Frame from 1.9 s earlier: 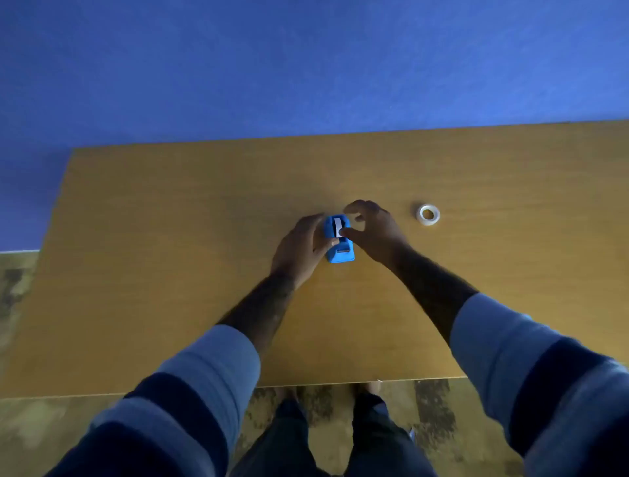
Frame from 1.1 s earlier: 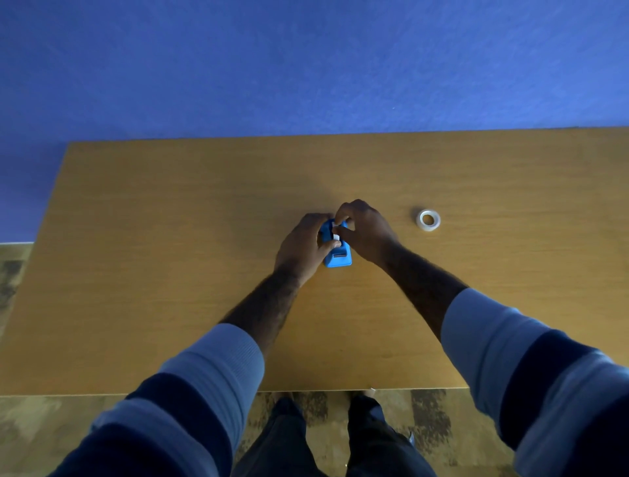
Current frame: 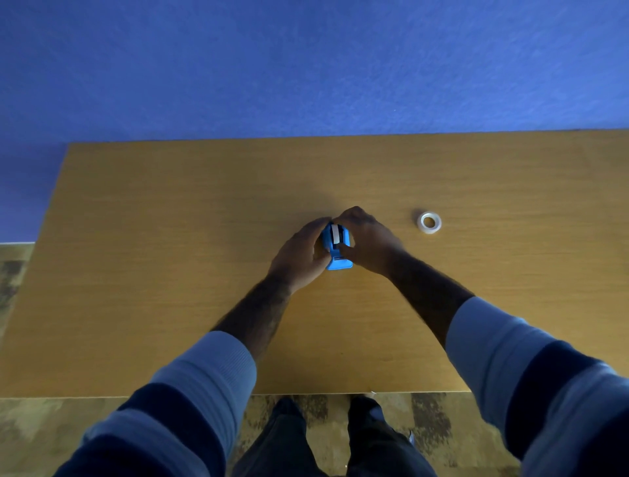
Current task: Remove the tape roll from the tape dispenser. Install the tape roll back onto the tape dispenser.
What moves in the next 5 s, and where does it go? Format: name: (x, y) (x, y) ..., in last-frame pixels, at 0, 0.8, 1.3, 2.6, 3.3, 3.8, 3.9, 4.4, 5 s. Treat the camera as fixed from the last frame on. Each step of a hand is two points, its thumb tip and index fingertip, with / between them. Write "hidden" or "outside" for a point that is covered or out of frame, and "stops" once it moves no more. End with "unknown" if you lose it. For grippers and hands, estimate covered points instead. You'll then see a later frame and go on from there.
white tape roll: (335, 234) (337, 219) (326, 204) (333, 186) stops
small black spindle: hidden hidden (334, 206) (357, 206) (331, 209) (335, 210) (336, 210) (332, 214) (326, 215)
left hand: (330, 251)/(330, 218) (339, 216)/(332, 212) (331, 201)/(331, 205) (328, 185)/(323, 188) (322, 202)/(327, 216) (332, 215)/(332, 211) (333, 214)/(332, 210) (329, 219)/(328, 213) (323, 222)/(320, 215)
right hand: (342, 249)/(334, 224) (339, 234)/(336, 216) (337, 212)/(330, 205) (357, 212)/(356, 205) (339, 217)/(327, 206) (341, 213)/(333, 207) (341, 212)/(334, 207) (383, 206)/(378, 200) (418, 230)/(423, 213)

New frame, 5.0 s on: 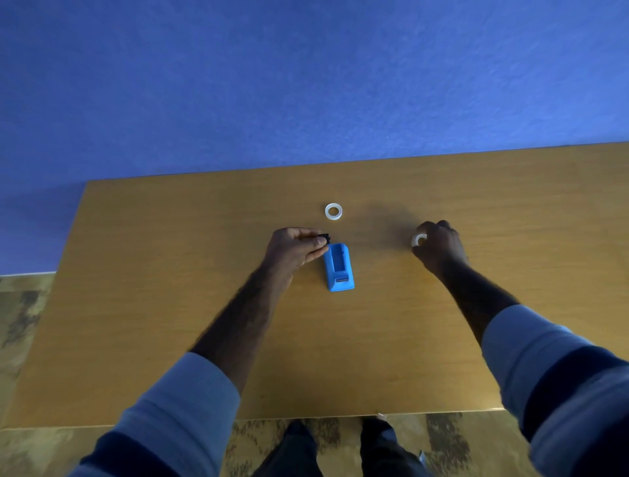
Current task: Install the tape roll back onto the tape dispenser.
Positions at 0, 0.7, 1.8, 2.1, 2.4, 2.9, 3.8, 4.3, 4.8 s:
white tape roll: (420, 240) (341, 236) (335, 243) (335, 244) (338, 245) (338, 252) stops
small black spindle: (325, 239) (331, 238) (330, 243) (330, 244) (333, 245) (333, 252) hidden hidden hidden
left hand: (323, 245)/(320, 239) (331, 245)/(330, 239) (332, 247)/(331, 242) (333, 247)/(332, 243) (337, 251)/(333, 245) (329, 259)/(330, 248) (327, 260)/(325, 246) (337, 263)/(325, 246) (340, 266)/(331, 245)
right hand: (416, 249)/(420, 232) (341, 247)/(338, 225) (335, 253)/(333, 229) (335, 254)/(332, 231) (341, 259)/(335, 234) (342, 263)/(334, 242) (340, 266)/(332, 244) (341, 269)/(334, 246) (343, 253)/(338, 241)

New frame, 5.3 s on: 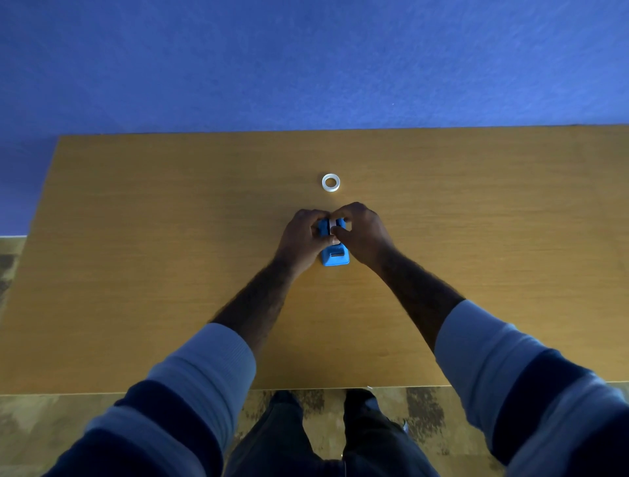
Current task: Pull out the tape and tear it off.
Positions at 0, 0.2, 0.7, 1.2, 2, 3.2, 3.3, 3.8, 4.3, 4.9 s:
right hand: (336, 228)/(333, 221) (337, 223)/(333, 220) (337, 224)/(336, 222) (340, 214)/(340, 219) (336, 215)/(337, 217) (338, 220)/(340, 219) (339, 217)/(339, 217) (336, 221)/(341, 223) (340, 211)/(340, 214) (337, 215)/(339, 218)

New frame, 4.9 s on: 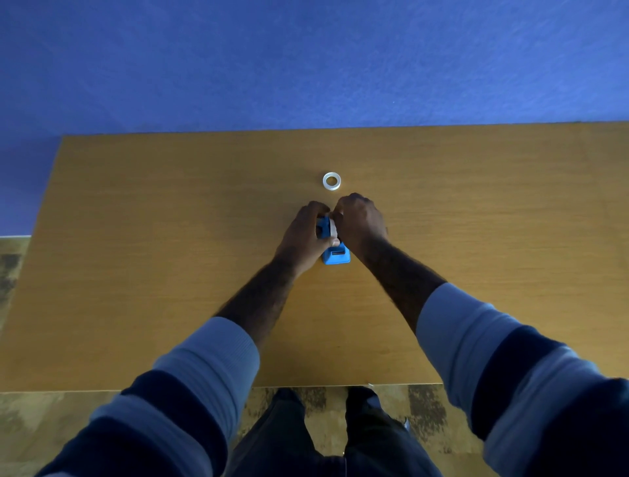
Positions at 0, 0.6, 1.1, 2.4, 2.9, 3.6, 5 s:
right hand: (338, 213)/(340, 217) (340, 218)/(341, 218) (340, 224)/(345, 224) (338, 217)/(343, 218) (339, 219)/(343, 219) (339, 227)/(341, 220) (339, 216)/(339, 218)

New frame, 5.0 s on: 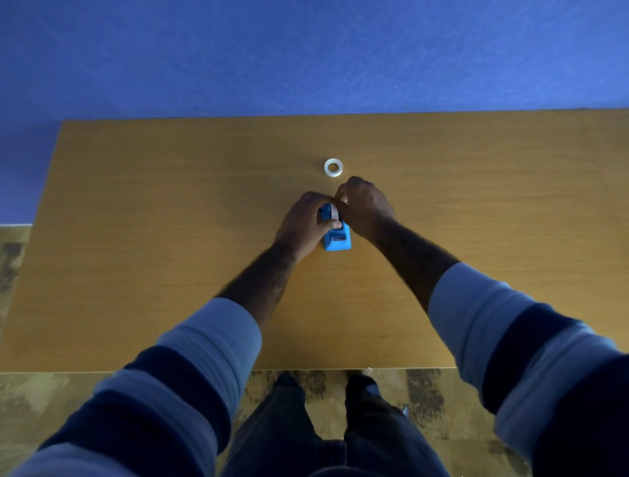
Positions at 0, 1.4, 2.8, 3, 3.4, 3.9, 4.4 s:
left hand: (337, 225)/(331, 207) (336, 229)/(329, 206) (320, 216)/(332, 205) (325, 210)/(333, 202) (329, 212)/(335, 205) stops
right hand: (340, 202)/(340, 204) (341, 200)/(342, 202) (345, 222)/(341, 213) (350, 232)/(345, 221) (347, 229)/(341, 235) (332, 216)/(331, 224) (335, 219)/(331, 221)

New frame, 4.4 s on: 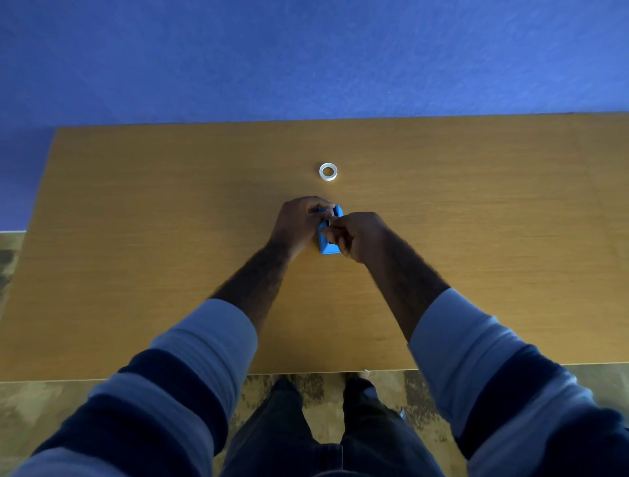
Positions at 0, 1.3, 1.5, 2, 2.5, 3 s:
left hand: (326, 215)/(333, 210) (330, 250)/(320, 201) stops
right hand: (330, 223)/(327, 225) (333, 242)/(329, 242) (333, 243)/(329, 245) (336, 246)/(333, 247) stops

